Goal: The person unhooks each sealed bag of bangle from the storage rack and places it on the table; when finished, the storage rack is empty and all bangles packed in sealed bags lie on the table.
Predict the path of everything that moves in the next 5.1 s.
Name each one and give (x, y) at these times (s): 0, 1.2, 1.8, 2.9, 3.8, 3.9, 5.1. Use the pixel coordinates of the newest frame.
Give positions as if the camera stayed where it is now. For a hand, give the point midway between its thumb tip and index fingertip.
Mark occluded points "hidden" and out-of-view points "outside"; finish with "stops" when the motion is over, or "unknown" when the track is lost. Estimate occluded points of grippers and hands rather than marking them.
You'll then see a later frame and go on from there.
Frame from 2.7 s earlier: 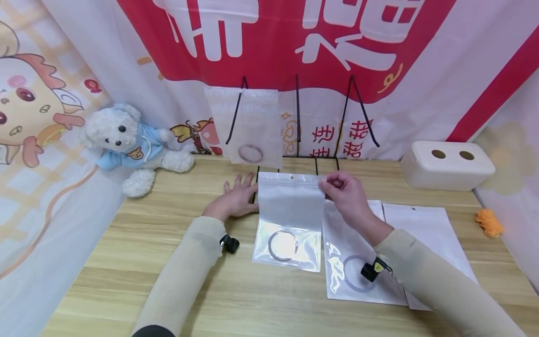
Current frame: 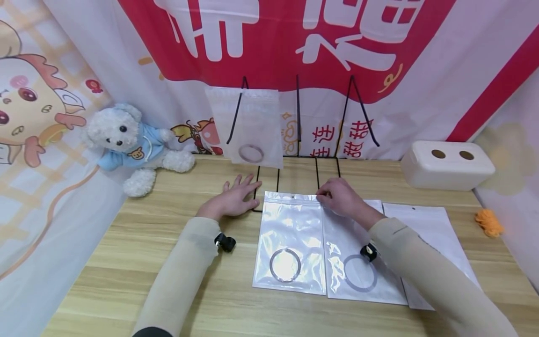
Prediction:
right hand: (313, 197) (333, 178) stops

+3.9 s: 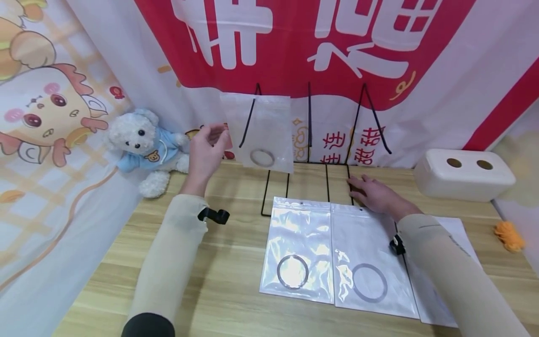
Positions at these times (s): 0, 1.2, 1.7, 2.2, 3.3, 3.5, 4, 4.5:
sealed bag with purple bangle: (259, 133) (259, 131) (256, 132) (253, 132) (248, 155) (249, 163) (244, 173) (239, 184)
left hand: (223, 129) (219, 111) (218, 110) (217, 110) (208, 123) (207, 128) (200, 139) (195, 148)

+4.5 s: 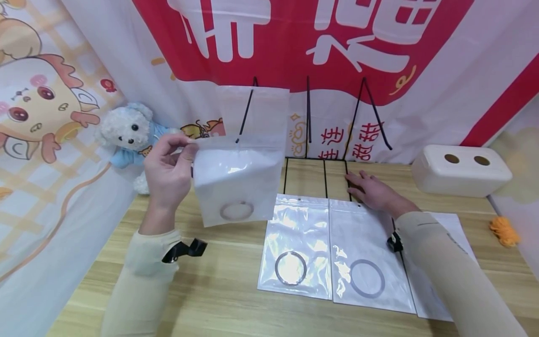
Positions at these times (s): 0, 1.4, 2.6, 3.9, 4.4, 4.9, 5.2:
sealed bag with purple bangle: (237, 181) (217, 213) (232, 238) stops
sealed bag with white bangle: (253, 111) (253, 111) (253, 111) (253, 111) (253, 111) (253, 111) (255, 124)
left hand: (191, 144) (182, 176) (213, 193) (211, 174) (206, 118) (215, 91) (218, 92)

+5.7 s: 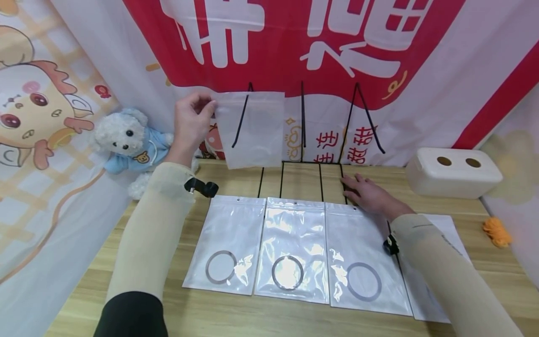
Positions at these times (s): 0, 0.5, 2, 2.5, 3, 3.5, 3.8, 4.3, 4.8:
sealed bag with white bangle: (250, 129) (248, 133) (240, 161) (236, 173) (234, 182) (219, 188) (193, 197) (146, 218) (148, 229)
left hand: (214, 98) (211, 99) (201, 123) (196, 135) (191, 146) (172, 152) (149, 162) (102, 184) (113, 186)

